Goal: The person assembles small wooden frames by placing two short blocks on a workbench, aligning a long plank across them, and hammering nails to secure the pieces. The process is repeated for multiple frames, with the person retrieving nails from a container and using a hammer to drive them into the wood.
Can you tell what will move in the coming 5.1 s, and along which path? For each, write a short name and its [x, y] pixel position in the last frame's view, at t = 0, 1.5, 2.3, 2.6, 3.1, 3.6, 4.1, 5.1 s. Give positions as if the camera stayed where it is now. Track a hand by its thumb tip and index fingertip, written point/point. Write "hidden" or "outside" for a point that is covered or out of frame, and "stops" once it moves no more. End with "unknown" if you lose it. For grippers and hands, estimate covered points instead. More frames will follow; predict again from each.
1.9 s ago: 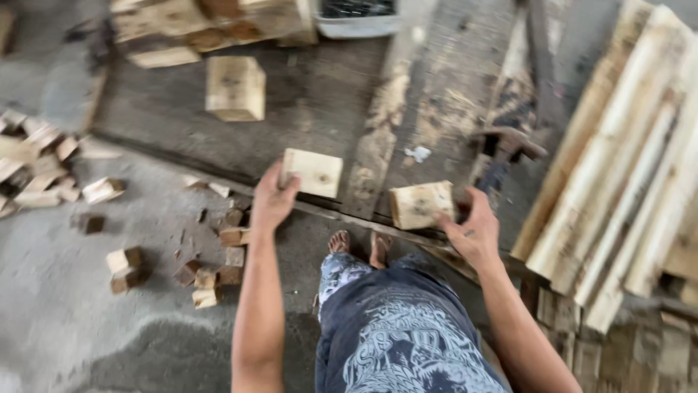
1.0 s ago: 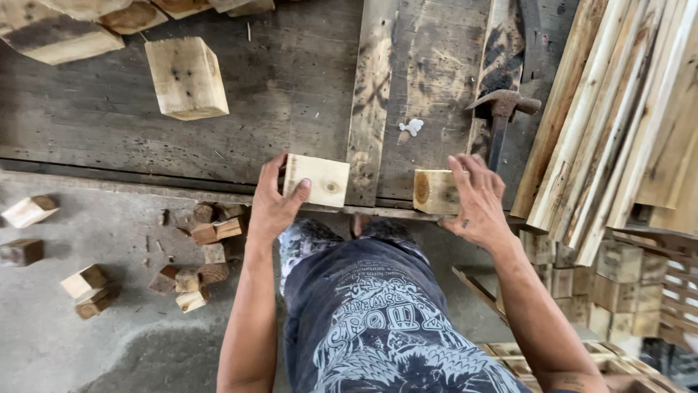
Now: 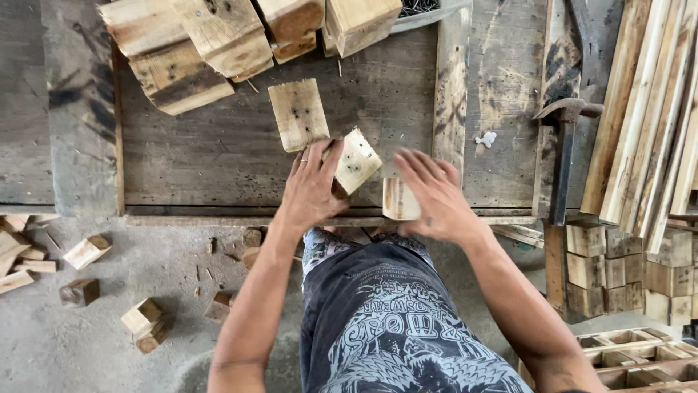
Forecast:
pale wooden block: [401, 199] [514, 215] [519, 196] [517, 206] [510, 208] [510, 212] stops
yellowish wooden block with nail holes: [356, 162] [409, 211] stops
tan wooden block with nail holes: [299, 114] [280, 121] [280, 120] [276, 121] [275, 118] [273, 120] [268, 183] [229, 184]
left hand: [355, 206]/[345, 137] [295, 134]/[251, 95] [302, 129]/[254, 91] [293, 133]/[253, 94] [296, 130]/[253, 96] [294, 141]/[259, 90] [252, 223]/[253, 142] [208, 219]/[225, 157]
right hand: [397, 226]/[397, 154] [502, 237]/[523, 214] [519, 225]/[534, 184] [525, 229]/[536, 177] [523, 231]/[517, 189] [523, 227]/[511, 184] [518, 226]/[563, 190] [461, 217]/[480, 201]

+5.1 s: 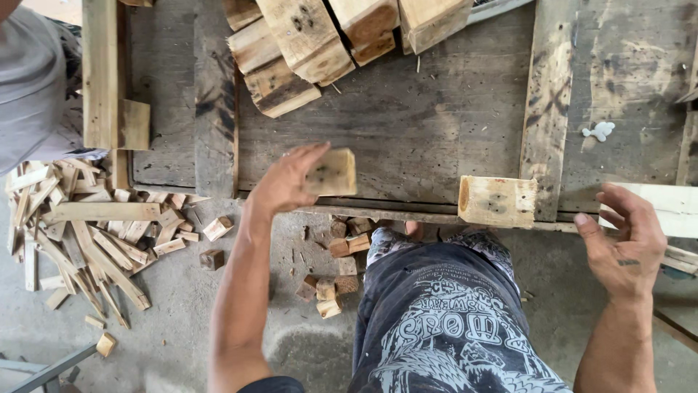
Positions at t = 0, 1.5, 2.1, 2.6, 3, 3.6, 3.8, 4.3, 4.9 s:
pale wooden block: [658, 210] [658, 210] [645, 211] [615, 195] stops
tan wooden block with nail holes: [329, 172] hidden hidden hidden [310, 179] stops
long pale wooden plank: hidden outside outside outside outside [661, 88] [544, 151] [438, 185] [445, 200]
left hand: [312, 202]/[328, 147] [490, 167]/[493, 129] [633, 219]/[649, 192] [593, 248]/[587, 180] [608, 215]/[596, 172] [622, 57]/[613, 34] [515, 153]/[496, 145] [404, 195]/[394, 215] [417, 235]/[417, 177]
right hand: [579, 215]/[607, 197] outside outside outside outside outside outside [629, 217]/[655, 172] [633, 243]/[656, 182]

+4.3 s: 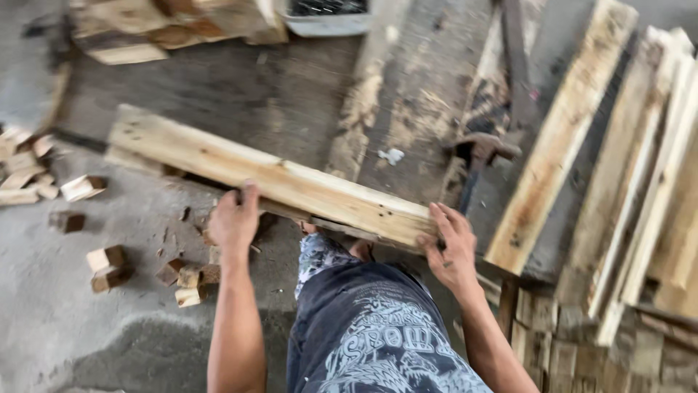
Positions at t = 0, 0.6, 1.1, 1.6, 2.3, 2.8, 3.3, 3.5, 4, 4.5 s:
rusty claw hammer: [476, 166] [476, 166] [476, 166] [474, 181] [533, 205] [504, 316] [514, 287] [505, 305] [478, 355] [480, 358]
long pale wooden plank: [275, 180] [269, 193] [284, 195] [292, 190] stops
handful of dark nails: hidden hidden hidden hidden hidden outside outside [334, 3] [363, 204] [365, 213]
left hand: [251, 185]/[244, 204] [251, 224]/[261, 169] [274, 232]/[284, 172] [358, 15]/outside [366, 10]/outside outside outside outside [371, 180]/[379, 185] [372, 196]/[372, 200]
right hand: [419, 241]/[438, 207] [416, 263]/[439, 216] [428, 268]/[445, 222] [451, 208]/[488, 193] [514, 209]/[521, 206] [475, 315]/[483, 315] [477, 262]/[486, 261] [469, 274]/[479, 272] [455, 336]/[467, 332] [447, 337]/[454, 332]

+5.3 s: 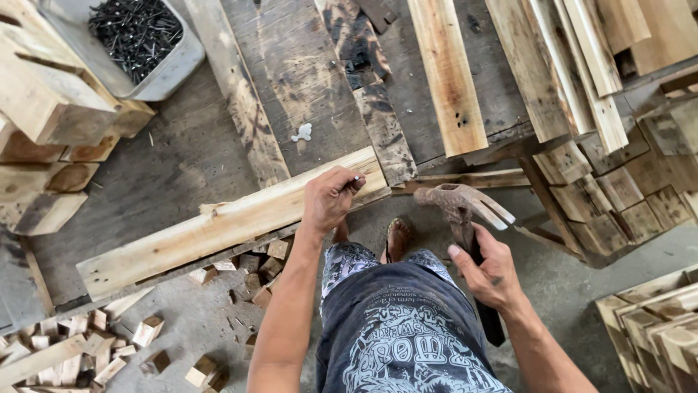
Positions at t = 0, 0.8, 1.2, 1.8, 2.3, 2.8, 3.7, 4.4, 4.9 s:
rusty claw hammer: [467, 235] [406, 202] [467, 226] [473, 248] [466, 246] [431, 228] [484, 186] [540, 280] [428, 198]
long pale wooden plank: [234, 224] [234, 224] [232, 225] [247, 223] [243, 224] [247, 225] [217, 229] [218, 229] [209, 233]
left hand: [361, 181]/[362, 178] [363, 189]/[367, 180] [343, 215]/[314, 159] [334, 213]/[317, 170] [335, 221]/[316, 171] [329, 217]/[314, 172] [357, 199]/[329, 166] [355, 202]/[329, 163] [359, 191]/[330, 159]
right hand: [453, 249]/[457, 231] [407, 226]/[415, 206] [454, 231]/[458, 223] [455, 253]/[460, 250] [449, 256]/[455, 246] [422, 235]/[420, 230] [461, 222]/[463, 203] [459, 237]/[453, 216] [414, 207]/[411, 190]

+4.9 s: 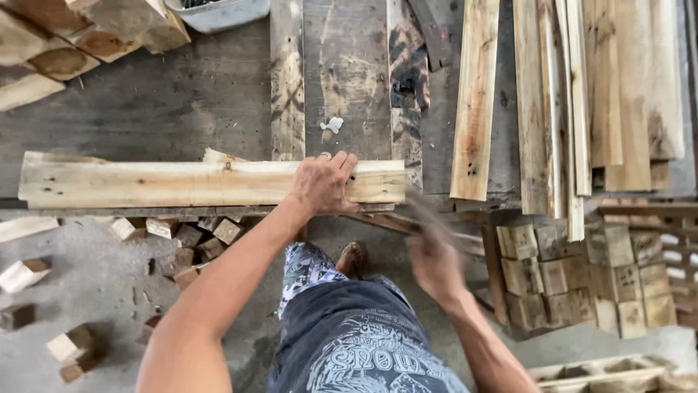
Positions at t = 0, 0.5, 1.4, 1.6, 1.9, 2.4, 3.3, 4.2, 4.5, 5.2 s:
yellowish wooden block with nail holes: [221, 157] [221, 157] [221, 157] [221, 157] [221, 157] [221, 157] [221, 157] [248, 151] [243, 137] [191, 127]
tan wooden block with nail holes: [63, 157] [63, 157] [63, 157] [63, 157] [63, 157] [63, 157] [63, 157] [63, 157] [63, 157] [113, 167]
rusty claw hammer: [432, 229] [413, 222] [423, 207] [506, 213] [434, 211] [442, 233] [290, 163] [299, 156] [311, 137] [224, 168]
long pale wooden plank: [214, 183] [209, 185] [209, 187] [208, 188] [199, 191] [213, 190] stops
handful of dark nails: hidden hidden hidden hidden hidden [285, 282] [51, 172] hidden hidden hidden
left hand: [363, 202]/[349, 162] [363, 196]/[351, 157] [363, 186]/[361, 142] [357, 211]/[362, 147] [360, 206]/[368, 145] [283, 258]/[290, 260] [68, 151]/[70, 144] [248, 156]/[229, 159] [231, 137]/[231, 139] [87, 148]/[110, 147]
right hand: [416, 233]/[419, 217] [418, 237]/[426, 235] [411, 226]/[422, 216] [459, 235]/[472, 222] [417, 230]/[432, 214] [425, 242]/[436, 238] [280, 190]/[283, 158] [292, 168]/[301, 161] [295, 151]/[295, 136] [225, 193]/[213, 164]

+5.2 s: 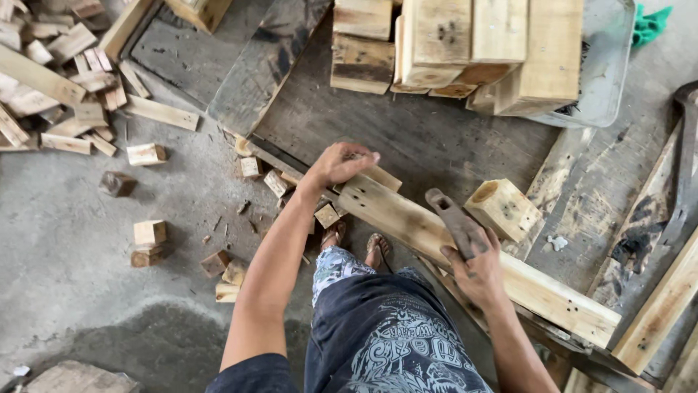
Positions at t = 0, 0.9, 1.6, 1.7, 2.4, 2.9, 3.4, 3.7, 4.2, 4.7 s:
rusty claw hammer: [460, 229] [478, 216] [480, 214] [481, 210] [439, 245] [428, 249] [422, 248] [422, 249] [430, 248] [400, 218]
long pale wooden plank: [478, 262] [470, 246] [473, 245] [469, 239] [480, 257] stops
handful of dark nails: hidden hidden hidden hidden [337, 197] [363, 192] [327, 174] [357, 191] [356, 192] [353, 197]
left hand: [376, 155]/[371, 151] [387, 152]/[390, 160] [377, 147]/[382, 159] [373, 142]/[378, 149] [339, 176]/[347, 178] [379, 193]/[379, 184] [347, 175]/[351, 174] [368, 190]/[365, 185] stops
right hand: [445, 247]/[454, 221] [452, 226]/[469, 210] [455, 225]/[472, 211] [457, 223]/[474, 211] [419, 260]/[435, 246] [407, 258]/[421, 239] [398, 268]/[412, 250] [408, 265]/[425, 243] [416, 261]/[424, 248] [398, 250]/[410, 231]

